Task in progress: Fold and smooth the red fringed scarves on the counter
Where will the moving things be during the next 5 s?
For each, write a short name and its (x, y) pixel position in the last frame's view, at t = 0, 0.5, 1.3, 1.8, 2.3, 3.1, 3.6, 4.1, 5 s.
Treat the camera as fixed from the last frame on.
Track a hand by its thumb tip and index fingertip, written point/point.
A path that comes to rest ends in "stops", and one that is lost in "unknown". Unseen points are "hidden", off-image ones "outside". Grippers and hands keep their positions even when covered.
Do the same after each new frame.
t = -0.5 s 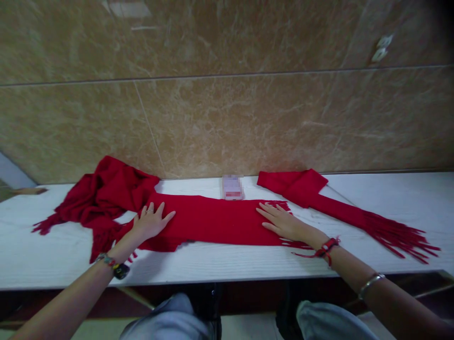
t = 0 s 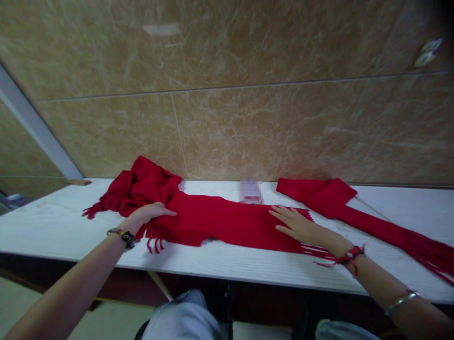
long red fringed scarf: (220, 221) (219, 219) (227, 217) (224, 222) (222, 218) (223, 216) (221, 220) (219, 224) (237, 224)
left hand: (178, 214)/(173, 216) (183, 211)/(179, 196) (215, 234)/(226, 230) (194, 229)/(203, 214) (206, 230)/(221, 221) (180, 222)/(191, 205) (171, 203)/(176, 201) (158, 213)/(159, 214) (142, 208)/(129, 193)
right hand: (276, 228)/(268, 213) (266, 241)/(256, 222) (299, 243)/(280, 240) (293, 245)/(275, 239) (302, 242)/(284, 237) (310, 247)/(293, 238) (285, 250)/(272, 231) (307, 251)/(291, 239) (135, 208)/(141, 185)

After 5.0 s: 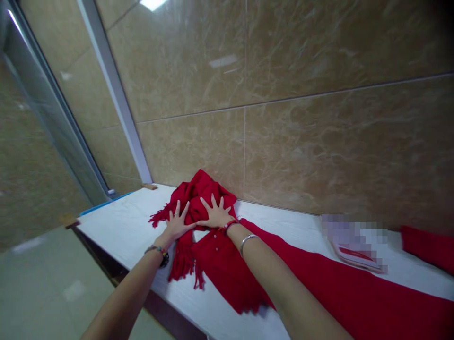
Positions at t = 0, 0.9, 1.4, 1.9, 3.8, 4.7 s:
long red fringed scarf: (319, 288) (319, 288) (319, 288) (319, 288) (319, 288) (253, 245)
crumpled red fringed scarf: (199, 198) (193, 193) (193, 196) (195, 192) (255, 195) (255, 195)
right hand: (195, 224)/(201, 198) (193, 217)/(195, 194) (199, 220)/(203, 197) (195, 212)/(200, 192) outside outside

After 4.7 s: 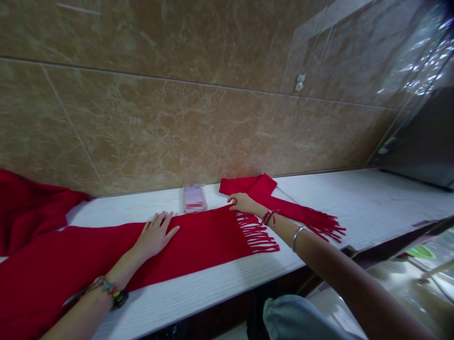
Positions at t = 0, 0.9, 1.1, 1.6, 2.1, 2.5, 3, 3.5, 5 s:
long red fringed scarf: (124, 246) (145, 241) (144, 243) (144, 241) (155, 230) stops
folded red fringed scarf: (265, 194) (265, 194) (265, 194) (265, 194) (266, 188) (276, 186) (289, 183) (289, 179) (287, 190)
left hand: (176, 228)/(172, 214) (216, 237)/(219, 221) (215, 238)/(219, 222) (213, 236)/(217, 222) (240, 196)/(225, 181) (248, 195)/(235, 181) (269, 189)/(253, 177) (260, 190)/(249, 180) (160, 235)/(160, 219)
right hand: (232, 209)/(228, 204) (247, 205)/(242, 208) (238, 211)/(235, 213) (244, 207)/(239, 206) unknown

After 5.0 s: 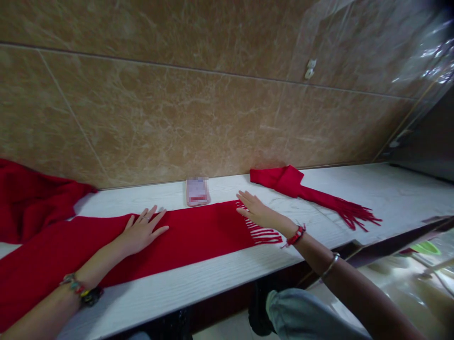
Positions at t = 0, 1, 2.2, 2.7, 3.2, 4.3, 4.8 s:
long red fringed scarf: (145, 257) (149, 248) (153, 240) (162, 250) (164, 251) (183, 236) (183, 236)
left hand: (164, 227)/(164, 211) (140, 220)/(142, 216) (134, 220)/(126, 220) (103, 252)/(99, 260) (97, 256)/(104, 263) (201, 259)/(207, 237) (210, 243)/(206, 234)
right hand: (237, 213)/(235, 198) (223, 210)/(218, 205) (268, 198)/(266, 198) (290, 221)/(285, 224) (295, 229)/(289, 233) (250, 252)/(237, 233) (302, 229)/(296, 216)

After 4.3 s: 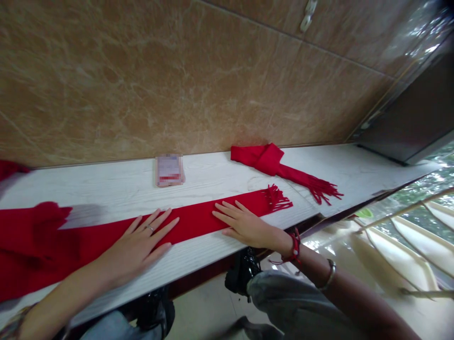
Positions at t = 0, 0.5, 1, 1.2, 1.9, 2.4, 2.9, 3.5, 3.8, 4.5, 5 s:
long red fringed scarf: (103, 241) (103, 241) (103, 241) (103, 241) (103, 241) (103, 241) (103, 241) (152, 221) (154, 220) (117, 226) (117, 226)
left hand: (169, 244)/(178, 220) (180, 227)/(178, 217) (234, 225)/(235, 206) (234, 225)/(234, 206) (234, 225)/(233, 205) (230, 222)/(228, 203) (229, 222)/(228, 204) (229, 221)/(229, 203) (230, 222)/(229, 204) (228, 227)/(222, 204) (192, 220)/(192, 201)
right hand: (222, 233)/(210, 215) (275, 207)/(271, 194) (265, 214)/(255, 208) (279, 209)/(267, 206) (260, 212)/(254, 193) (273, 196)/(267, 186) (260, 195)/(256, 199) (264, 190)/(259, 192) (286, 188)/(281, 189) (239, 210)/(230, 198) (232, 202)/(222, 192)

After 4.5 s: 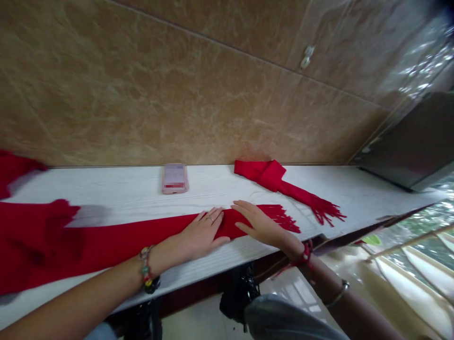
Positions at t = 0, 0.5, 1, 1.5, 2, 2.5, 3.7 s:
left hand: (226, 240)/(222, 215) (191, 229)/(193, 210) (168, 242)/(178, 228) (162, 236)/(167, 236) (157, 237)/(166, 240) (160, 238)/(164, 243) (161, 236)/(167, 215)
right hand: (239, 223)/(231, 210) (233, 214)/(223, 204) (202, 228)/(193, 220) (198, 232)/(191, 227) (202, 231)/(197, 232) (202, 230)/(199, 233) (173, 235)/(175, 211)

